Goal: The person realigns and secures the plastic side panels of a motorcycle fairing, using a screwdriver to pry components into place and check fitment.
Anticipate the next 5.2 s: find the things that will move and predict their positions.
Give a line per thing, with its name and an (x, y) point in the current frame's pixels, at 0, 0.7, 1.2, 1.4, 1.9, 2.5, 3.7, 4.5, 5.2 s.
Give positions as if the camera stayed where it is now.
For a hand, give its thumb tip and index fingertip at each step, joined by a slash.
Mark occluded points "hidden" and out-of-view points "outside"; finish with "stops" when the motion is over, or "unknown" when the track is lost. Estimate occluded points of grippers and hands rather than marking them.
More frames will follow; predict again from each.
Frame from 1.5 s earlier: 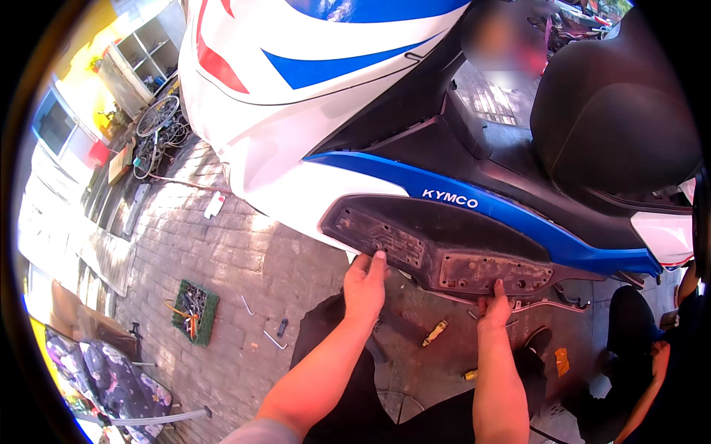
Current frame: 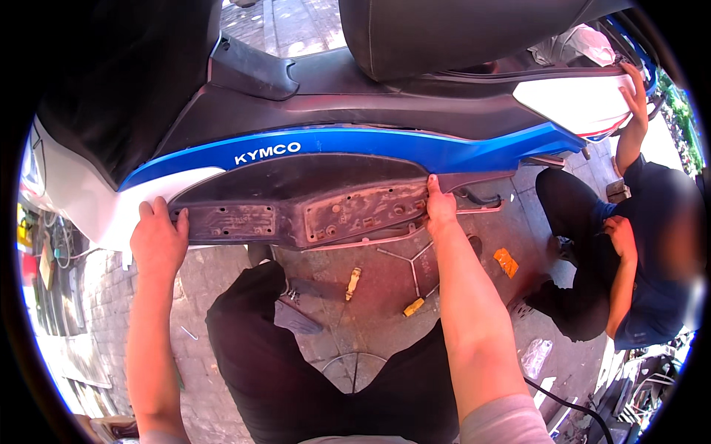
blue KYMCO side panel with black footboard: (350, 172) (358, 160) (351, 177) (353, 177) (360, 168) stops
left hand: (178, 212)/(160, 210) (180, 210)/(162, 206) (173, 229)/(154, 230) (172, 233)/(153, 234) (176, 253)/(152, 244) (257, 305)/(259, 306) (306, 324)/(296, 320) (335, 322)/(324, 314) (402, 275)/(392, 264)
right hand: (429, 172)/(428, 182) (524, 133)/(532, 147) (535, 137)/(528, 149) (537, 139)/(531, 153) (504, 173)/(512, 169) (426, 275)/(429, 269) (400, 280)/(409, 271) unknown

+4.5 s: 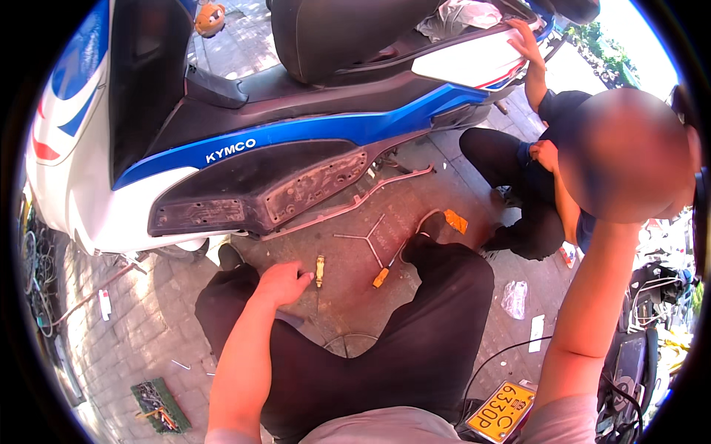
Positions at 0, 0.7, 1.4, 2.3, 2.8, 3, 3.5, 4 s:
blue KYMCO side panel with black footboard: (300, 159) (300, 159) (300, 159) (327, 144) (334, 126) (350, 127) (364, 119) (397, 113)
stool with round wire frame: (347, 344) (355, 341) (392, 320) stops
left hand: (310, 277)/(299, 276) (357, 227)/(347, 224) (331, 241)/(325, 246) (391, 204)/(390, 210) (459, 91)/(449, 80) (465, 91)/(455, 74) (460, 92)/(456, 79) (466, 96)/(462, 78)
right hand: (559, 81)/(573, 57) (358, 354)/(367, 361) (391, 229)/(392, 225) (494, 89)/(482, 87) (497, 88)/(487, 84) (496, 89)/(487, 87) (499, 90)/(495, 85) (502, 93)/(500, 84)

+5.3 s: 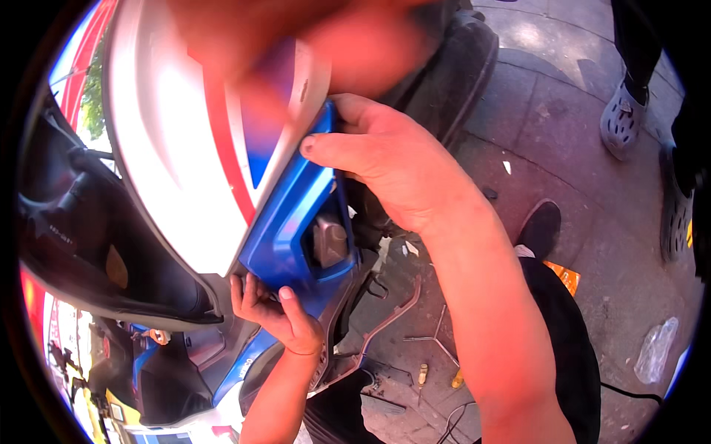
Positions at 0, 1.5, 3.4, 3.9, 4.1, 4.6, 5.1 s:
blue KYMCO side panel with black footboard: (267, 350) (316, 333) stops
yellow-handled screwdriver: (459, 377) (459, 377) (459, 377) (459, 377) (459, 377) (459, 377) (453, 394)
stool with round wire frame: (458, 422) (458, 422) (485, 415) (482, 418) (487, 416) (496, 416) (504, 416)
left hand: (287, 270)/(249, 251) (321, 408)/(324, 416) (348, 386)/(348, 380) (275, 412)/(285, 411) (300, 422)/(306, 415) (315, 428)/(316, 412) (290, 420)/(297, 410)
right hand: (313, 121)/(301, 108) (347, 254)/(347, 235) outside outside/(478, 440) (442, 436)/(450, 417) (442, 395)/(447, 378) (443, 406)/(452, 395)

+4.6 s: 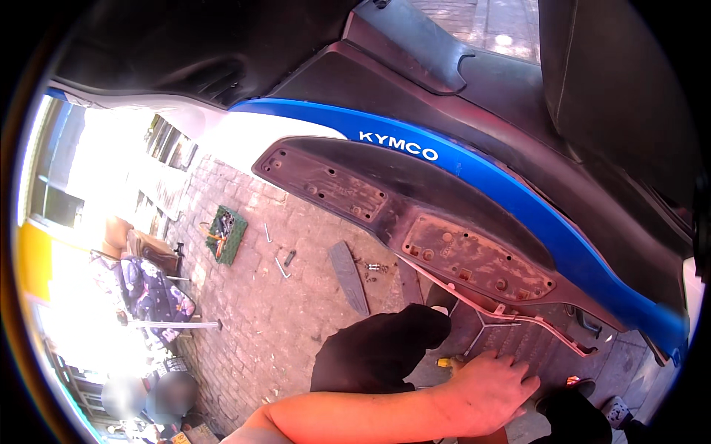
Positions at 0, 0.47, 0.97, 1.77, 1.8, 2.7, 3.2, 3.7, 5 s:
blue KYMCO side panel with black footboard: (478, 205) (478, 205) (478, 205) (478, 205) (478, 205) (509, 209) (516, 207) (486, 192) (482, 191)
yellow-handled screwdriver: (449, 363) (471, 389) (504, 424) (540, 378) (546, 382) (645, 380) hidden hidden outside
left hand: (515, 412)/(523, 384) (521, 396)/(516, 370) (232, 160)/(221, 134) (518, 311)/(505, 289) (542, 326)/(529, 300) (664, 346)/(675, 319) (662, 340)/(669, 316) (614, 288)/(604, 279) (577, 262)/(578, 221)
right hand: (450, 367)/(462, 355) (466, 392)/(473, 386) outside/(500, 435) (544, 418)/(555, 403) (551, 423)/(563, 409) unknown

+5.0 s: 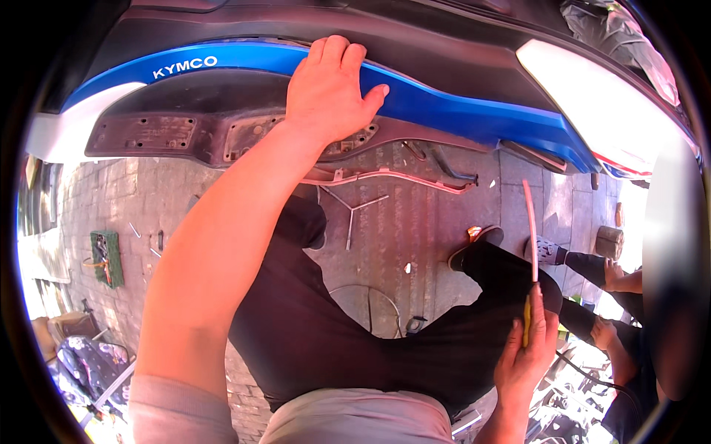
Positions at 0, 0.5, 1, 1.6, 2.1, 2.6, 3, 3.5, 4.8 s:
blue KYMCO side panel with black footboard: (283, 89) (285, 95) (278, 97) (286, 76) (360, 75) (488, 138) (525, 127) (522, 113) (489, 94)
yellow-handled screwdriver: (532, 291) (517, 173) (544, 92) (476, 218) (403, 241) (410, 257) stops
folding metal passenger footpeg: (533, 157) (533, 157) (533, 157) (533, 157) (533, 157) (533, 157) (533, 157) (533, 157) (548, 144)
left hand: (373, 87)/(352, 50) (374, 86)/(356, 53) (368, 84)/(352, 52) (369, 81)/(359, 47) (441, 121)/(424, 83) (467, 119)/(450, 135) (475, 112)/(477, 126) (450, 104)/(464, 107) (430, 102)/(443, 108)
right hand: (531, 314)/(547, 277) (534, 239)/(530, 195) (578, 127)/(569, 102) (525, 252)/(535, 225) (464, 277)/(466, 269) (595, 163)/(588, 148) (591, 152)/(582, 141) (595, 151)/(590, 142) (587, 144)/(587, 134)

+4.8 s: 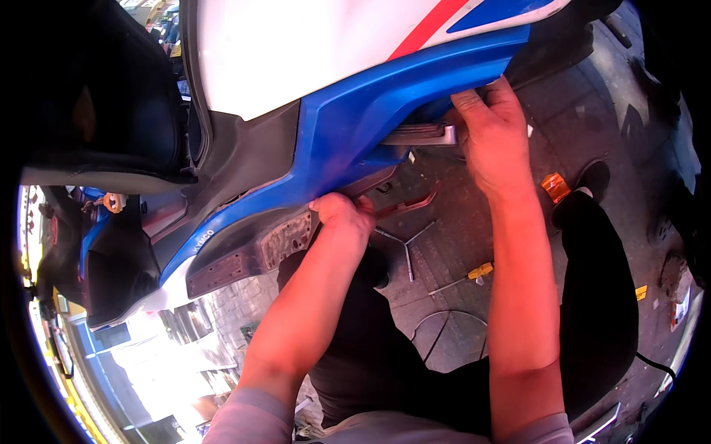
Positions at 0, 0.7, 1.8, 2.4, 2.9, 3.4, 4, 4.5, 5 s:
blue KYMCO side panel with black footboard: (267, 211) (263, 234) (247, 237) (252, 246) (267, 233) (258, 236) (269, 235) (274, 240) (256, 253)
folding metal passenger footpeg: (422, 134) (424, 139) (441, 166) stops
left hand: (313, 193)/(335, 180) (311, 209)/(333, 199) (289, 226)/(312, 209) (288, 235)/(311, 220) (291, 233)/(321, 219) (298, 233)/(325, 222) (299, 229)/(318, 217) (313, 224)/(336, 217) (314, 236)/(326, 225)
right hand: (451, 79)/(445, 57) (433, 109)/(429, 106) (416, 99)/(406, 96) (397, 127)/(403, 106) (278, 275)/(282, 275) (293, 263)/(291, 259) (255, 286)/(251, 279) (289, 258)/(279, 257) (239, 291)/(231, 286)

